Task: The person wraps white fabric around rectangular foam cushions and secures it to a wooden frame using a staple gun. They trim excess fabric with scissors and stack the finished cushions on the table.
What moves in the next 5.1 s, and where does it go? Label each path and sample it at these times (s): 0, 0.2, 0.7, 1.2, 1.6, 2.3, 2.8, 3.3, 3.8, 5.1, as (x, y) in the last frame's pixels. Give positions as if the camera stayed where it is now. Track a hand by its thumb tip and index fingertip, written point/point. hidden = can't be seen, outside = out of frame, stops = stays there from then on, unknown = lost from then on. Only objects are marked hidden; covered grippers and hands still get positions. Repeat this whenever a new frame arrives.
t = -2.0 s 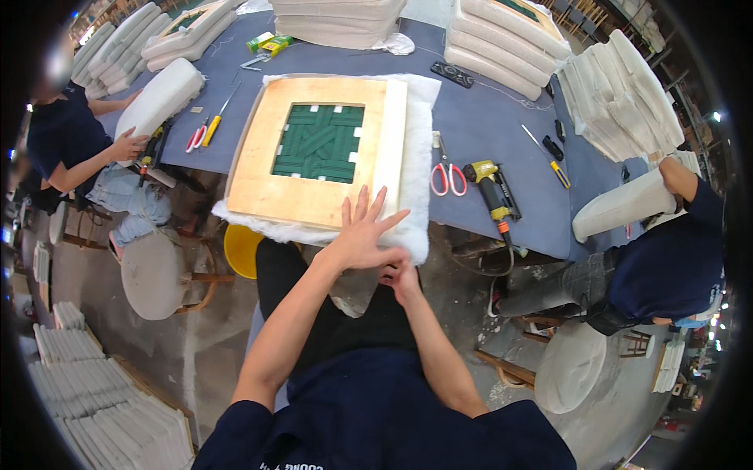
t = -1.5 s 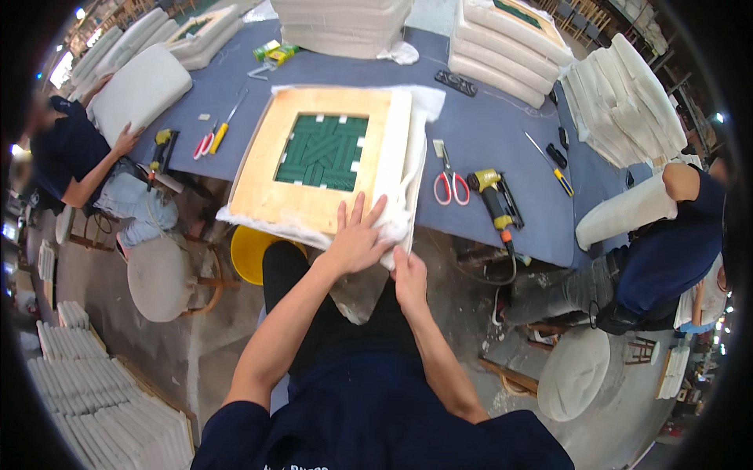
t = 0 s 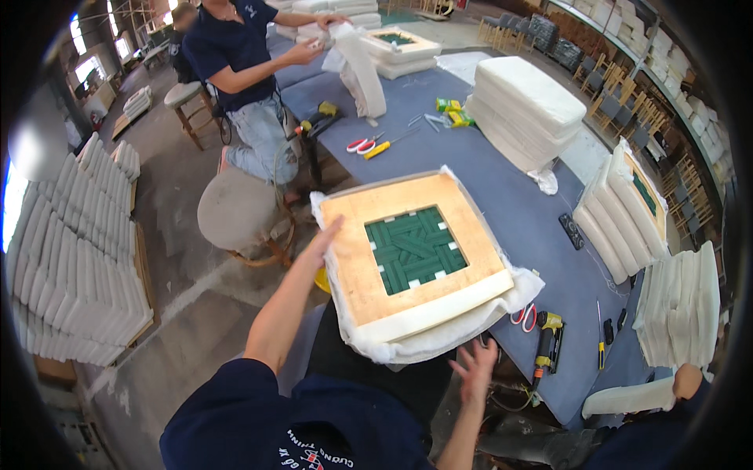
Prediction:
white fabric seat cushion with wooden frame: (421, 261) (449, 236) (516, 206) (520, 193) (526, 196) (530, 189) (554, 268) (534, 274) (482, 245) (456, 199)
left hand: (346, 214)/(329, 215) (390, 170)/(367, 157) (494, 232)/(511, 160) (538, 239)/(582, 182) (554, 247)/(599, 172) (549, 203)/(603, 169) (532, 315)/(588, 267) (515, 290)/(529, 282) (431, 266)/(454, 261) (418, 260)/(359, 183)
right hand: (482, 349)/(492, 342) (429, 317)/(463, 305) (564, 247)/(569, 218) (601, 224)/(598, 201) (595, 232)/(598, 215) (579, 242)/(590, 238) (579, 305)/(576, 288) (527, 331)/(527, 304) (441, 315)/(444, 299) (539, 284)/(549, 291)

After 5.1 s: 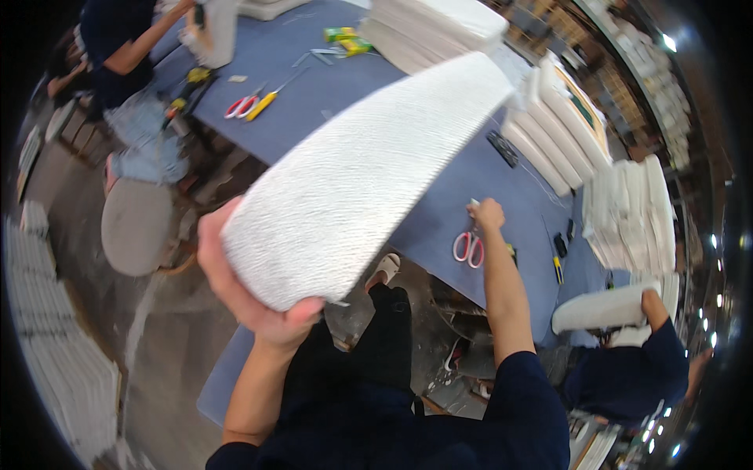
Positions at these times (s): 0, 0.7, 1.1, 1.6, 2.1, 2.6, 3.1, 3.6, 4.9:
white fabric seat cushion with wooden frame: (359, 182) (325, 244) (296, 250) (307, 238) (340, 223) (352, 192) (358, 176) (370, 169) (351, 229)
yellow pneumatic staple gun: (512, 255) (512, 255) (512, 255) (512, 255) (508, 265) (505, 275) (503, 263) (374, 380) (538, 294)
small beige scraper card: (474, 203) (395, 288) (345, 277) (347, 271) (501, 204) (474, 213) stops
left hand: (330, 312)/(204, 208) (388, 311)/(276, 229) (381, 321)/(254, 216) (375, 292)/(241, 209) (362, 278)/(273, 220) (321, 260)/(285, 218) (298, 248)/(248, 204) (303, 248)/(251, 203) (321, 310)/(342, 281)
right hand: (469, 207)/(481, 212) (418, 267)/(434, 268) (331, 286)/(367, 284) (334, 275)/(374, 278) (514, 207)/(492, 214) (492, 264)/(511, 254) (489, 270)/(492, 259) (353, 328)/(351, 296) (422, 300)/(409, 298)

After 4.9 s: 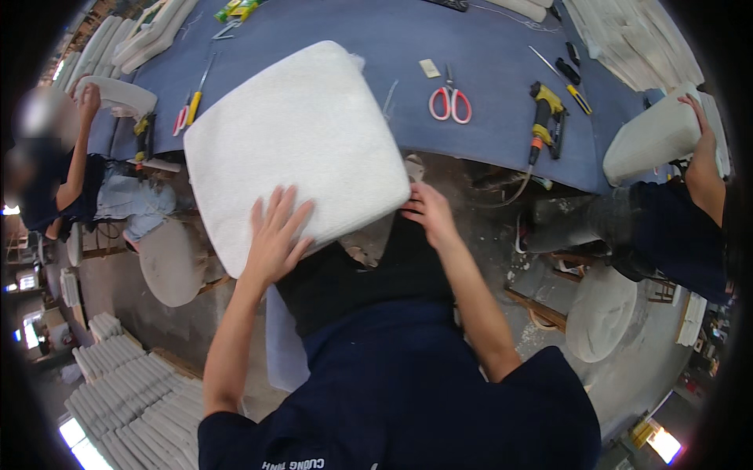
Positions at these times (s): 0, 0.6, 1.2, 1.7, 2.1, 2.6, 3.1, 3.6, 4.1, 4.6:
white fabric seat cushion with wooden frame: (296, 153) (287, 155) (238, 133) (124, 62) (153, 41) (119, 128) (92, 145) (126, 157) (151, 148) (141, 167)
left hand: (308, 241)/(308, 204) (407, 202)/(411, 183) (294, 193)/(284, 168) unknown
right hand: (419, 183)/(407, 187) (406, 179)/(394, 173) (383, 112)/(342, 104) (134, 27)/(204, 32) unknown

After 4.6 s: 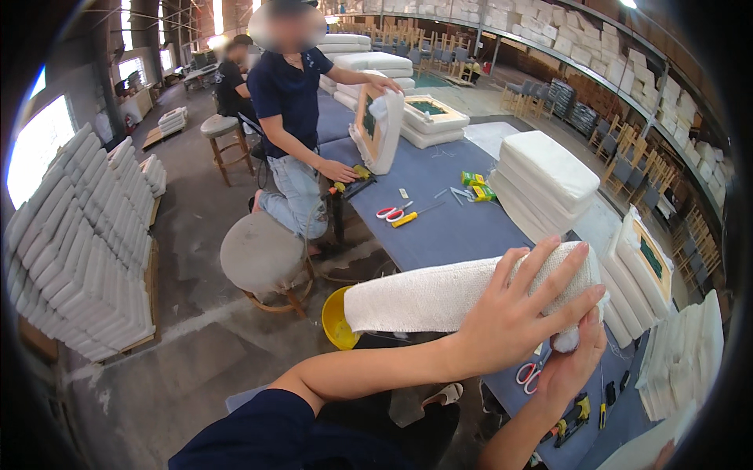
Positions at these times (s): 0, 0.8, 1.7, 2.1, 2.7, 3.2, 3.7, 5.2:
white fabric seat cushion with wooden frame: (473, 296) (468, 300) (471, 304) (474, 302) (476, 309) (470, 304) (470, 306) (497, 300)
right hand: (595, 311)/(576, 298) (590, 319)/(569, 304) (582, 325)/(569, 299) (601, 309)/(576, 297) (590, 335)/(577, 307) (586, 328)/(570, 303) (581, 332)/(568, 310) (557, 358)/(554, 336)

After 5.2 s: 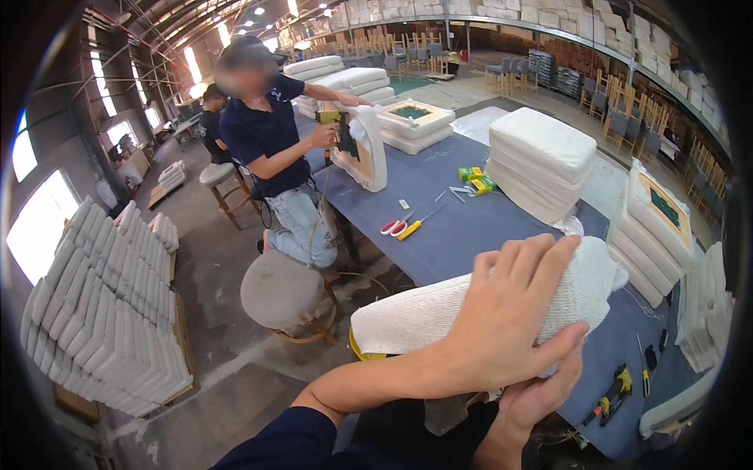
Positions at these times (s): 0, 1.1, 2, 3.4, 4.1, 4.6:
white fabric seat cushion with wooden frame: (482, 305) (468, 261) (493, 313) (443, 207) (489, 249) (501, 254)
yellow pneumatic staple gun: (613, 395) (613, 395) hidden (611, 355) (587, 351) (556, 309)
small beige scraper card: hidden (609, 278) (591, 305) (598, 348) stops
left hand: (571, 329)/(567, 229) (481, 238)/(478, 193) (544, 346)/(548, 247) (413, 141)/(421, 113) (522, 223)/(548, 185) (511, 233)/(562, 198)
right hand: (562, 350)/(557, 325) (601, 271)/(593, 275) (570, 289)/(572, 318) (592, 370)/(603, 361) (570, 353)/(571, 341) (512, 316)/(529, 299)

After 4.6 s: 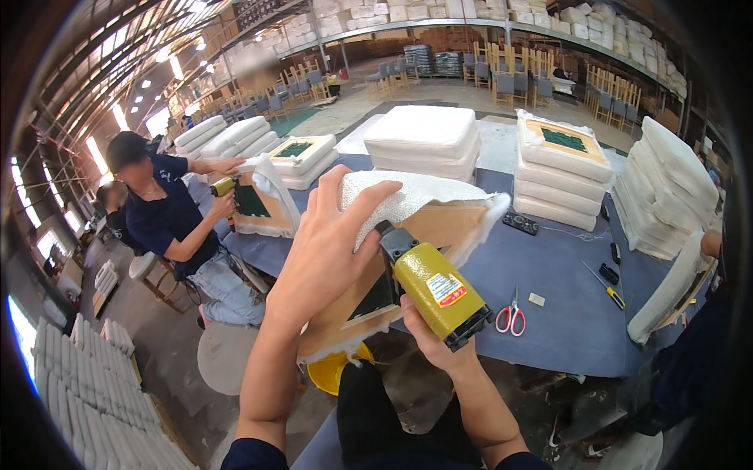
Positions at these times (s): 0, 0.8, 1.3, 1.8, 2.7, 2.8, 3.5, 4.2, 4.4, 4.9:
white fabric seat cushion with wooden frame: (394, 253) (346, 261) (343, 280) (340, 298) (401, 272) (407, 276) (407, 276) (407, 276) (407, 276) (416, 271)
yellow pneumatic staple gun: (429, 288) (563, 336) stops
left hand: (360, 236)/(392, 188) (256, 268)/(238, 234) unknown
right hand: (395, 308)/(404, 288) (537, 354)/(553, 336) unknown

